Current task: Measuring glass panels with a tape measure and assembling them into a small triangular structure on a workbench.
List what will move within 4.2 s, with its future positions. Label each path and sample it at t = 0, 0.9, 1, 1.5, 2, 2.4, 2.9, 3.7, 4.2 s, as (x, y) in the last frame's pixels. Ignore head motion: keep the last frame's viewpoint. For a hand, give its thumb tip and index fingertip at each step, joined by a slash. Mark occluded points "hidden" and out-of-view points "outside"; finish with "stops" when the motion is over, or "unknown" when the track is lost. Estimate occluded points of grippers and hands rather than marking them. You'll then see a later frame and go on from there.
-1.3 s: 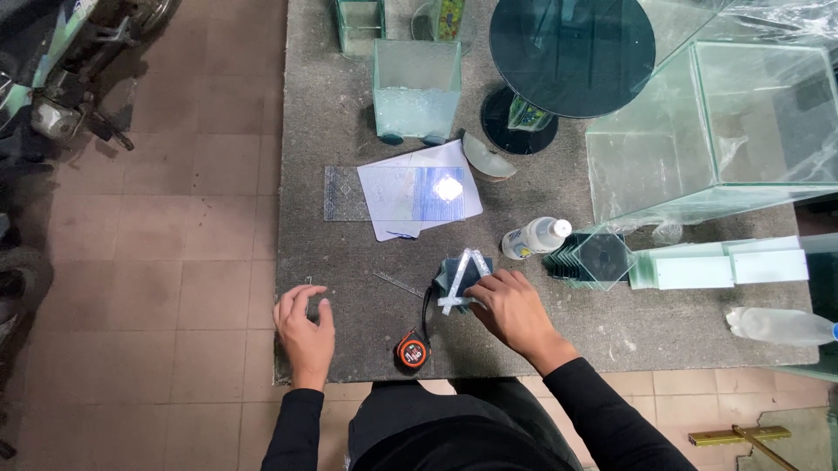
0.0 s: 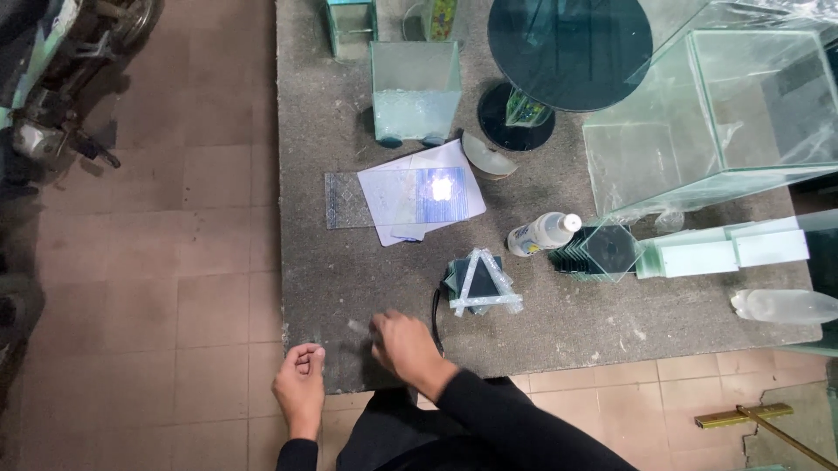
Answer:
narrow clear glass strip: (363, 330) (494, 268) (494, 269) (492, 268) (495, 266) (496, 267) stops
left hand: (321, 351)/(322, 352) (466, 267)/(468, 270) (467, 268)/(469, 270) (471, 268)/(470, 271) (479, 273)/(466, 263) (474, 282)/(465, 265) (476, 290)/(468, 274) stops
right hand: (385, 340)/(383, 332) (504, 278)/(501, 269) (505, 279)/(502, 269) (504, 281)/(502, 271) (505, 280)/(504, 270) (509, 284)/(506, 276) (512, 295)/(509, 283) (515, 298)/(512, 285) (511, 294)/(517, 279)

